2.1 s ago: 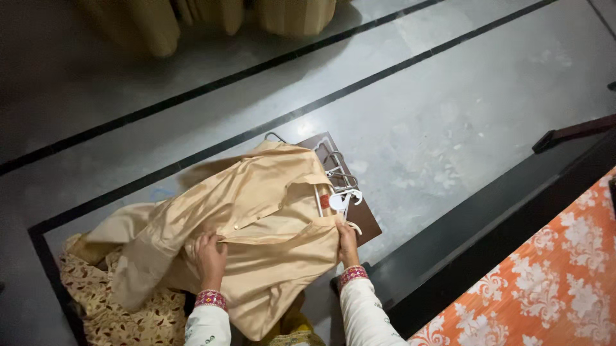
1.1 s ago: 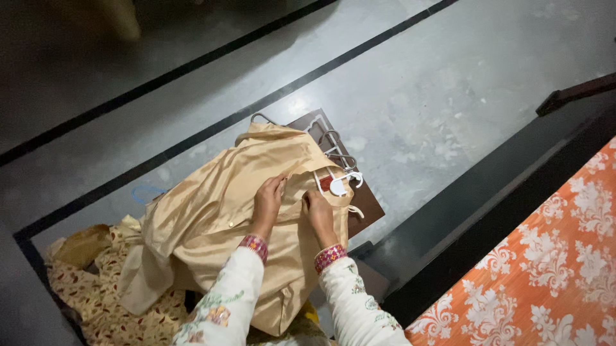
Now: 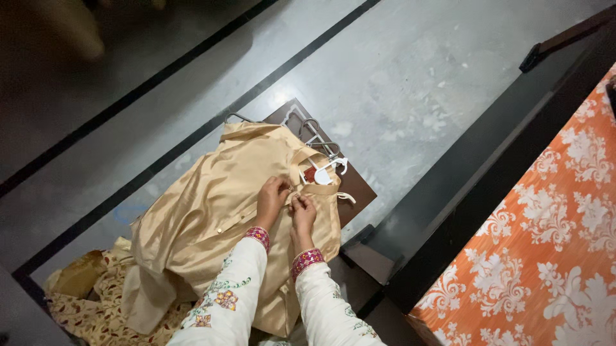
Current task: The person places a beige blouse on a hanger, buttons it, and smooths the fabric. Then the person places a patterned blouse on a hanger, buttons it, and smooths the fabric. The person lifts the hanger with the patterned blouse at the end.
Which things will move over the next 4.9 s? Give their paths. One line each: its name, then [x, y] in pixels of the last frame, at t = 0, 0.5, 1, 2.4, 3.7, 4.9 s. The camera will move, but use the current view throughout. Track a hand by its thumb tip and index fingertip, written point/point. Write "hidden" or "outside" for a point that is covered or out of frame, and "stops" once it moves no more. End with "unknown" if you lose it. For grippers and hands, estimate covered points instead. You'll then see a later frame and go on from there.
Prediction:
right hand: [293, 194]/[295, 194] [304, 180]/[309, 179] [302, 168]/[307, 171] [296, 191]/[297, 190] stops

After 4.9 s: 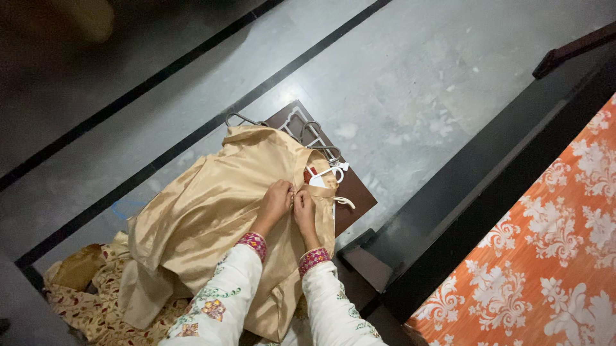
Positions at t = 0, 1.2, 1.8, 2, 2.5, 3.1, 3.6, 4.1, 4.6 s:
beige satin blouse on a white hanger: [239, 219] [234, 230] [236, 229] [238, 232] [235, 225] [239, 226] stops
left hand: [290, 190]/[289, 188] [264, 222]/[249, 205] [260, 216]/[258, 209] [265, 224]/[264, 219] [262, 204]/[264, 200] [265, 205]/[264, 206] stops
right hand: [297, 191]/[297, 195] [281, 209]/[283, 205] [271, 207]/[275, 208] [276, 214]/[280, 217] [272, 214]/[275, 213] [271, 208]/[271, 213] [269, 205]/[268, 207] [271, 208]/[268, 206] [264, 209]/[264, 209]

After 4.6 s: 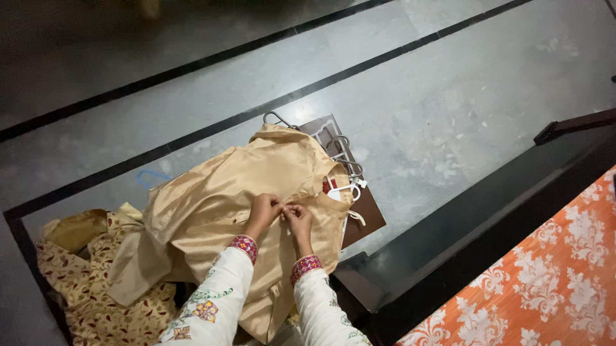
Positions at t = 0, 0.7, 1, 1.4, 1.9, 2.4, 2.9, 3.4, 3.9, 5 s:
left hand: [283, 204]/[282, 203] [282, 202]/[281, 203] [282, 201]/[281, 200] [280, 204]/[278, 200] [255, 209]/[254, 204] [254, 217]/[254, 210] [256, 213]/[258, 206] [257, 207]/[256, 209] [253, 205]/[256, 208] [261, 213]/[262, 211]
right hand: [282, 203]/[282, 204] [287, 207]/[289, 209] [288, 202]/[284, 205] [293, 209]/[295, 206] [283, 216]/[284, 206] [259, 212]/[263, 217] [265, 214]/[267, 218] [262, 214]/[263, 215] [261, 211]/[262, 213] [259, 206]/[257, 207]

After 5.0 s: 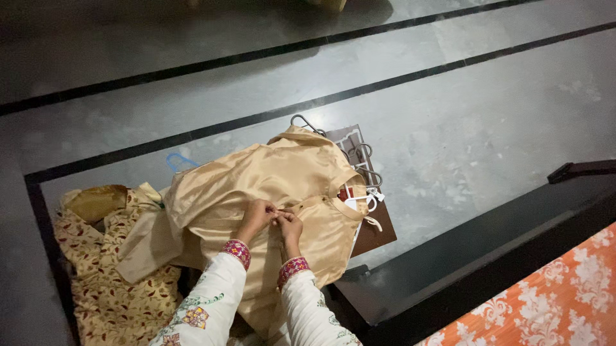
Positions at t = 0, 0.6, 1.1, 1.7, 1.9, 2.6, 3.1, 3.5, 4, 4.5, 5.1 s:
beige satin blouse on a white hanger: [269, 217] [267, 216] [266, 217] [266, 217] [265, 217] [267, 212] [263, 211] stops
left hand: [275, 212]/[275, 210] [275, 207]/[275, 206] [273, 210]/[270, 207] [235, 210]/[234, 204] [240, 219]/[234, 207] [246, 220]/[242, 216] [245, 214]/[243, 208] [240, 218]/[239, 214] stops
right hand: [275, 206]/[274, 207] [276, 207]/[276, 210] [272, 205]/[268, 209] [267, 222]/[266, 211] [265, 219]/[266, 213] [252, 216]/[249, 218] [252, 218]/[253, 218] [249, 221]/[247, 223] [250, 220]/[247, 223] [250, 215]/[246, 218] [248, 218]/[246, 218]

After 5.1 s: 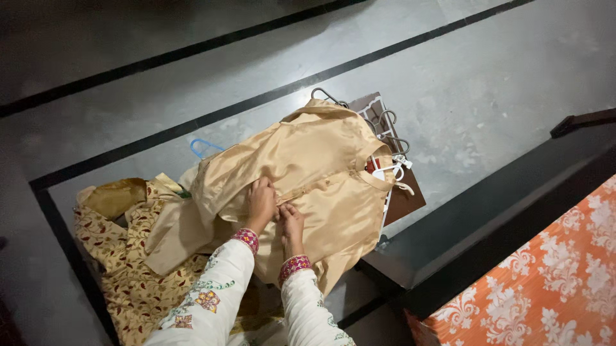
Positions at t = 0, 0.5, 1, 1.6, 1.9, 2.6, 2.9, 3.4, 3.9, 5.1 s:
left hand: [275, 199]/[274, 200] [279, 203]/[279, 201] [280, 202]/[279, 200] [282, 199]/[278, 200] [282, 198]/[279, 197] [287, 204]/[286, 199] [288, 197]/[287, 190] [286, 202]/[283, 199] [284, 197]/[285, 196] [281, 220]/[278, 196]
right hand: [282, 201]/[279, 201] [283, 200]/[282, 203] [285, 204]/[285, 206] [291, 199]/[291, 199] [284, 205]/[288, 200] [296, 200]/[290, 201] [292, 194]/[287, 194] [292, 195]/[289, 196] [286, 202]/[289, 198] [289, 211]/[292, 193]

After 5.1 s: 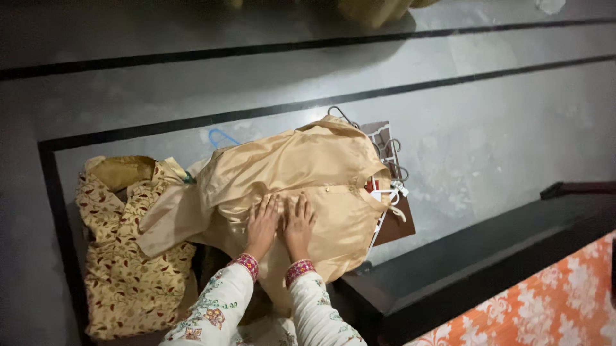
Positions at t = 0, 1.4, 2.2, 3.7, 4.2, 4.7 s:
gold blouse with maroon pattern: [135, 246] [135, 246] [135, 246] [132, 264] [104, 284] [101, 299]
left hand: [274, 223]/[276, 199] [286, 215]/[286, 192] [158, 263]/[136, 245] [179, 279]/[172, 264] [145, 274]/[122, 274] [126, 307]/[132, 300]
right hand: [284, 215]/[291, 198] [299, 207]/[296, 189] [172, 255]/[169, 231] [168, 246]/[180, 232] [128, 315]/[123, 298] [113, 299]/[137, 272]

